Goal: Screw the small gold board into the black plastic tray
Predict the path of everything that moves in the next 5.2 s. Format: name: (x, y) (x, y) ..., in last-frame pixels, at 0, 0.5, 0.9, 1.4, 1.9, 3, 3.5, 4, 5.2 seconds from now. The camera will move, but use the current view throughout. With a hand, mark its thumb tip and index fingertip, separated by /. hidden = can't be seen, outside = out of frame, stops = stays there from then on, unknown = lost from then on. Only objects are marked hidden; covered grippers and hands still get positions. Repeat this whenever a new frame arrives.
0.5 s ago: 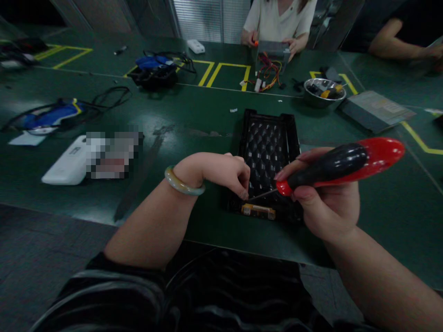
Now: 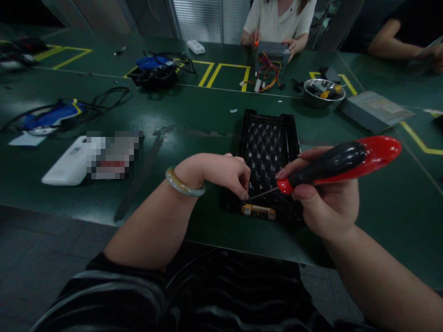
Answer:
red and black screwdriver: (331, 167) (339, 167) (351, 167) (351, 170) (351, 174) (330, 160) (331, 176) (314, 191) (307, 198)
left hand: (248, 199)/(243, 194) (250, 194)/(247, 194) (247, 200)/(251, 200) (248, 200)/(251, 200) (250, 199)/(249, 195) (250, 202)/(250, 199) (271, 166)/(269, 161) (284, 169)/(279, 164) (279, 177)/(273, 174)
right hand: (292, 189)/(304, 156) (294, 191)/(311, 155) (304, 189)/(316, 154) (303, 193)/(316, 157) (301, 194)/(318, 162) (314, 168)/(322, 142) (303, 171)/(313, 161) (289, 179)/(286, 170) (289, 182)/(283, 175)

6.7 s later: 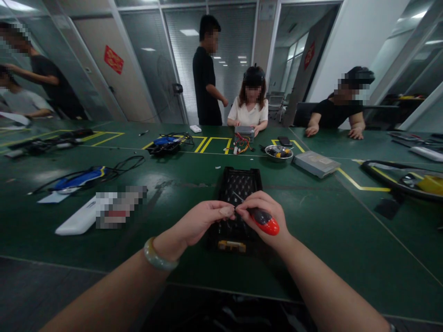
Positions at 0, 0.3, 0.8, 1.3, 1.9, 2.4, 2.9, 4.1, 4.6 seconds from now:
red and black screwdriver: (259, 216) (264, 207) (266, 205) (265, 205) (265, 205) (267, 200) (252, 205) (249, 208) (249, 209)
left hand: (234, 211)/(237, 214) (223, 217)/(224, 218) (219, 236)/(219, 239) (219, 234)/(217, 236) (219, 237)/(220, 237) (218, 233)/(219, 238) stops
right hand: (242, 212)/(239, 210) (243, 205)/(249, 201) (246, 203)/(252, 202) (245, 204)/(251, 203) (245, 204)/(251, 203) (261, 192)/(262, 197) (246, 207)/(245, 201) (239, 214)/(241, 205) (238, 216)/(242, 206)

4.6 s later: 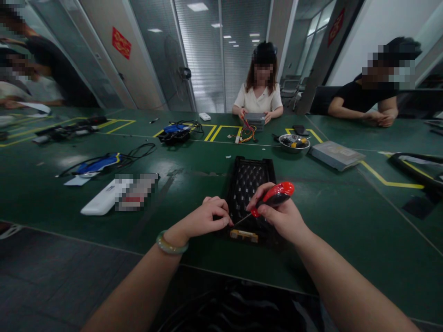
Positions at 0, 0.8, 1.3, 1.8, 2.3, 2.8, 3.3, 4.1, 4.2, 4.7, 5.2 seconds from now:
red and black screwdriver: (267, 201) (261, 198) (264, 196) (265, 200) (265, 196) (267, 197) (268, 196) (269, 195) (269, 195) (281, 191) (295, 192)
left hand: (230, 221)/(232, 226) (229, 222)/(232, 226) (230, 221)/(232, 227) (230, 221)/(232, 227) (230, 221)/(232, 227) (230, 221)/(233, 227) (231, 221)/(233, 227) (230, 222)/(233, 226) (230, 221)/(233, 226) (231, 219)/(234, 223) (238, 201)/(240, 201)
right hand: (255, 208)/(258, 198) (251, 211)/(253, 201) (253, 203)/(255, 195) (259, 204)/(258, 190) (259, 197)/(260, 190) (259, 198)/(264, 191) (260, 196)/(266, 191) (261, 196)/(267, 190) (261, 195)/(267, 191) (280, 178)/(283, 181) (296, 172)/(296, 185)

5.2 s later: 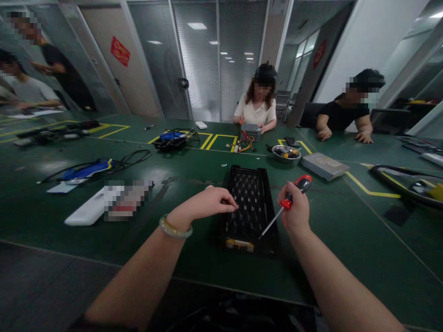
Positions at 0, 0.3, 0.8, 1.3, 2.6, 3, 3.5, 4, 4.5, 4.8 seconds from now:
left hand: (234, 210)/(236, 210) (237, 222)/(238, 223) (248, 221)/(246, 218) (246, 226)/(245, 226) (254, 240)/(252, 242) (251, 242)/(251, 243) (252, 238)/(251, 241) stops
right hand: (289, 183)/(289, 195) (284, 183)/(286, 191) (272, 191)/(278, 194) (273, 189)/(280, 194) (274, 189)/(281, 195) (274, 189)/(281, 195) (284, 185)/(289, 190) (275, 194)/(280, 198) (273, 195)/(278, 199) (271, 197)/(276, 199)

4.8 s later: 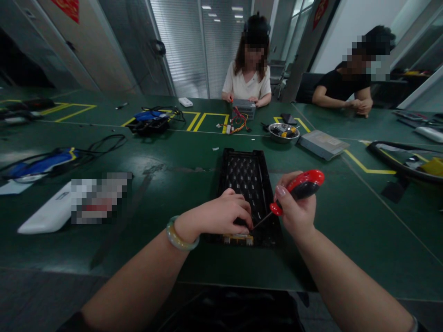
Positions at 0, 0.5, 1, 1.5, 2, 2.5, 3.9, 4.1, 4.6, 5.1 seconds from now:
red and black screwdriver: (291, 196) (287, 193) (286, 194) (282, 201) (285, 201) (283, 197) (280, 197) stops
right hand: (276, 187)/(282, 189) (272, 186)/(278, 185) (281, 197)/(279, 185) (268, 214)/(274, 192) (278, 212)/(269, 189) (268, 207)/(273, 189) (262, 208)/(270, 193) (261, 208)/(267, 189) (271, 205)/(262, 181) (261, 213)/(260, 192)

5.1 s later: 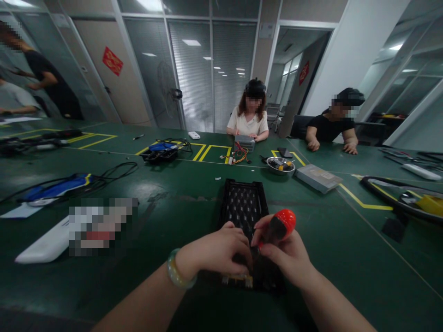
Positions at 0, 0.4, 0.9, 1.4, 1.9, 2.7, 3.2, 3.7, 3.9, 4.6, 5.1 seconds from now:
red and black screwdriver: (274, 231) (274, 231) (271, 230) (296, 218) (296, 213) (300, 214) (303, 215) (301, 212) stops
left hand: (248, 274)/(249, 270) (249, 275)/(251, 271) (249, 275)/(251, 270) (250, 271)/(251, 270) (234, 232)/(236, 232) (224, 215)/(224, 211) (252, 265)/(257, 270) (254, 265)/(253, 271) (252, 248)/(252, 253) (228, 229)/(226, 232) (229, 233)/(228, 234)
right hand: (259, 250)/(258, 228) (260, 248)/(261, 232) (261, 241)/(262, 233) (289, 213)/(291, 215) (290, 204)/(293, 208) (293, 207)/(294, 211) (297, 209)/(296, 211) (294, 208)/(293, 211) (296, 208)/(295, 212) stops

